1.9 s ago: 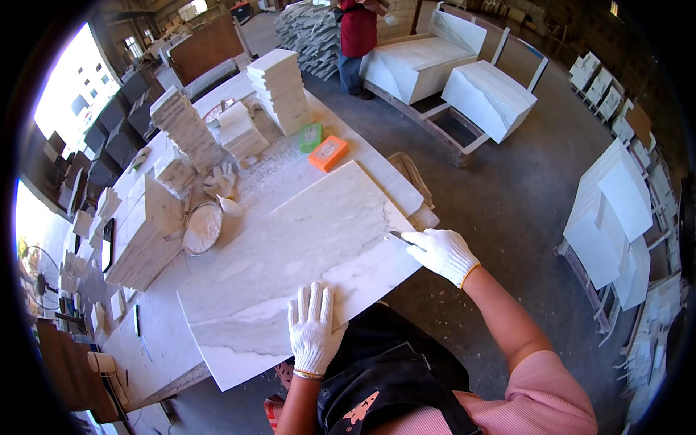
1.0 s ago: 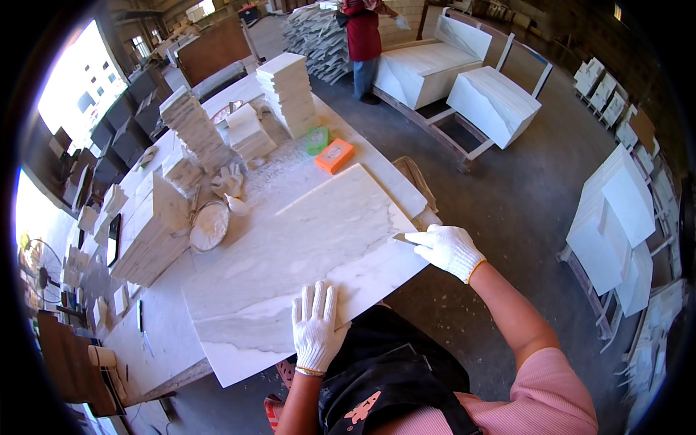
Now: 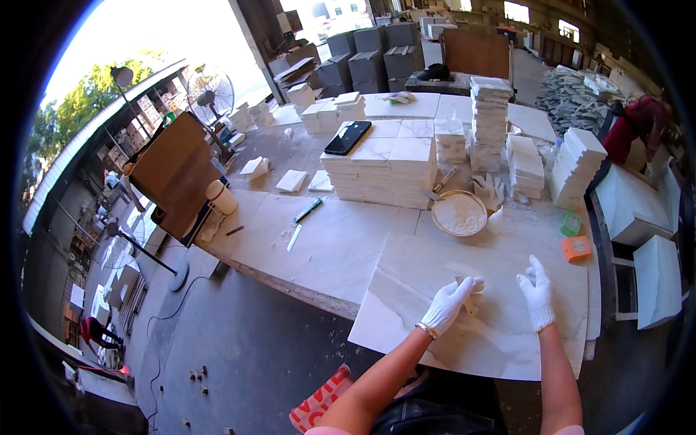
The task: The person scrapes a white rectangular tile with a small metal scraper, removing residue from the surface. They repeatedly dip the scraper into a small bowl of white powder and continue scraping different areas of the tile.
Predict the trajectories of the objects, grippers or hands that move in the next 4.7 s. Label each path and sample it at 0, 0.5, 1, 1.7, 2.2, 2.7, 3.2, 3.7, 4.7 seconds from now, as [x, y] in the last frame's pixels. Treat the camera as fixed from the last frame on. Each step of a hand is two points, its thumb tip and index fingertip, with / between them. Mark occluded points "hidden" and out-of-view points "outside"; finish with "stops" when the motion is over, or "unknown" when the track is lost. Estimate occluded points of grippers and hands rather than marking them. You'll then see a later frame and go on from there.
small metal scraper blade: [470, 287] [465, 287] [458, 284] [456, 294] [456, 295] [456, 294] [456, 294] [458, 294] [462, 286]
small white squeeze bottle: [496, 222] [496, 222] [523, 247] [584, 364] [582, 362] [582, 359] [581, 359] [585, 359] [495, 221]
left hand: [470, 278]/[480, 282] [469, 281]/[478, 282] [464, 278]/[472, 280] [460, 272]/[465, 271] [459, 271]/[464, 271] unknown
right hand: [518, 279]/[530, 258] [493, 233]/[511, 215] [510, 251]/[516, 244] [571, 368]/[577, 358] [570, 363]/[574, 356] [571, 362]/[573, 356] [570, 361]/[573, 356] [573, 360]/[576, 352] [489, 231]/[495, 224]

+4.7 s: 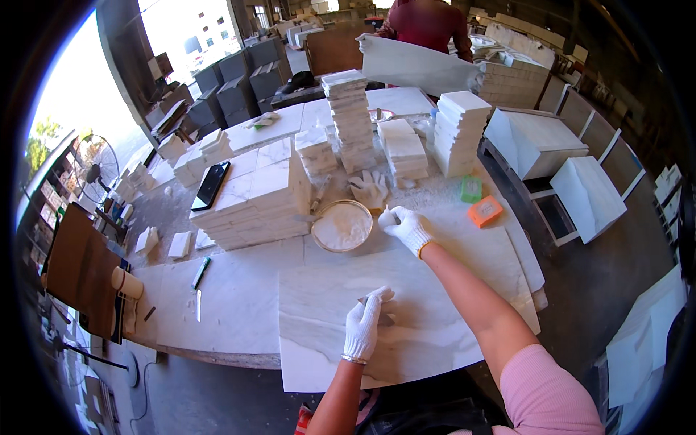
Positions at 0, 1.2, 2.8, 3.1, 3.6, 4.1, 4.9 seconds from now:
small metal scraper blade: [373, 299] [486, 326] [508, 308] [537, 294] [520, 304] [511, 297] [515, 301]
left hand: [375, 296]/[386, 290] [429, 316]/[438, 301] [397, 306]/[384, 281] [396, 306]/[384, 281] unknown
right hand: [386, 229]/[390, 219] [490, 336]/[485, 339] [513, 309]/[505, 313] [538, 291]/[530, 294] [523, 314]/[521, 301] [515, 306]/[511, 291] [519, 310]/[515, 295]

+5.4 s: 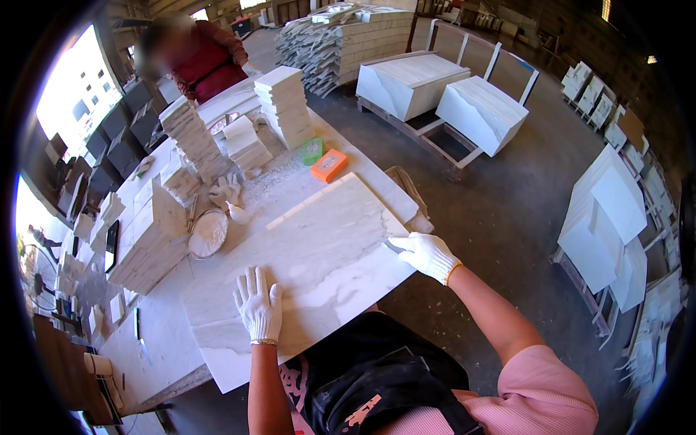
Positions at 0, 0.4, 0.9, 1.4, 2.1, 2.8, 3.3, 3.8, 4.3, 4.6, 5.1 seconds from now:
small metal scraper blade: [394, 247] [385, 237] [402, 243] [423, 226] [361, 275] [396, 241] [402, 240] [406, 237] [406, 235] [391, 247] [369, 258]
right hand: [403, 253]/[389, 241] [394, 243]/[385, 232] [410, 250]/[400, 240] [426, 231]/[422, 222] [369, 282]/[368, 283] [402, 245]/[401, 241] [387, 240]/[388, 239] [391, 238]/[391, 235] [390, 236]/[395, 233] [379, 246]/[382, 243] [355, 262]/[354, 256]

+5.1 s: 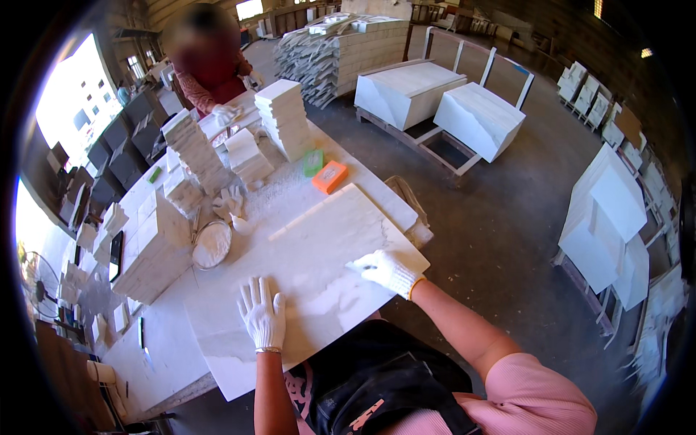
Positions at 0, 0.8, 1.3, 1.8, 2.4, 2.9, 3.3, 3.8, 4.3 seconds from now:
small metal scraper blade: [368, 268] [300, 316] [261, 259] [242, 253] [236, 253] [305, 239] [409, 230] [404, 238] [398, 237]
left hand: [279, 297]/[261, 280] [278, 301]/[303, 301] [266, 290]/[244, 276] [265, 289]/[242, 276] [265, 290]/[242, 277] [259, 293]/[240, 278] [254, 296]/[236, 280] [251, 297]/[235, 280] unknown
right hand: [354, 272]/[353, 266] [317, 323]/[299, 292] [263, 259]/[263, 259] [239, 250]/[241, 250] [235, 252]/[236, 250] [311, 237]/[308, 234] [416, 229]/[412, 226] [414, 239]/[407, 235] [407, 237]/[405, 233]

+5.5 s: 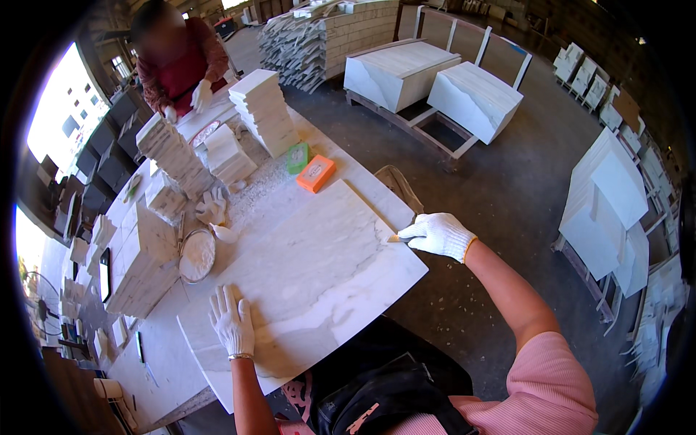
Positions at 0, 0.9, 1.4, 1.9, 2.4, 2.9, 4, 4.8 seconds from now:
small metal scraper blade: [400, 238] [401, 239] [410, 230] [312, 276] [270, 298] hidden [255, 309] [254, 306]
small white squeeze bottle: [224, 233] [224, 233] [224, 233] [224, 233] [224, 233] [243, 217] [419, 254] [417, 251]
right hand: [412, 241]/[404, 237] [414, 240]/[407, 236] [422, 236]/[416, 228] [323, 287]/[314, 261] [265, 232]/[261, 207] [256, 216]/[252, 205] [418, 249]/[417, 240] [413, 248]/[417, 240]

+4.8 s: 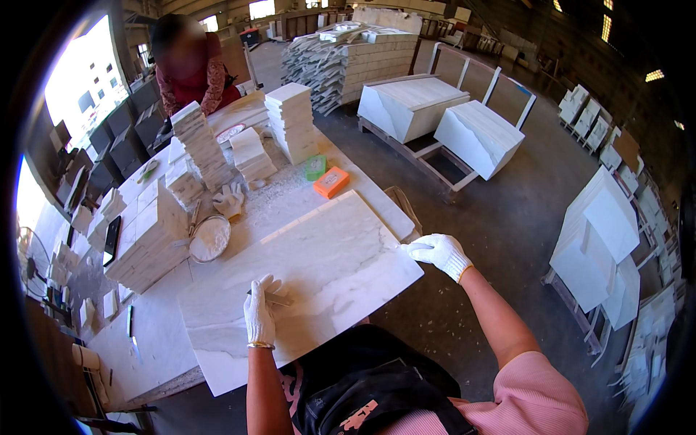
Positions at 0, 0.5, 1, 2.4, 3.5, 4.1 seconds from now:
small metal scraper blade: [259, 293] [260, 293] [259, 294] hidden [320, 324] hidden
small white squeeze bottle: [416, 248] [415, 248] [412, 247] [270, 212] [238, 239] [238, 239]
left hand: [253, 282]/[271, 278] [253, 283]/[271, 278] [253, 283]/[271, 279] [276, 277]/[291, 271] [282, 308]/[297, 282] [235, 356]/[229, 342]
right hand: [411, 254]/[414, 250] [411, 254]/[413, 249] [407, 251]/[410, 248] [280, 219]/[276, 211] [306, 316]/[312, 319] [397, 246]/[398, 253]

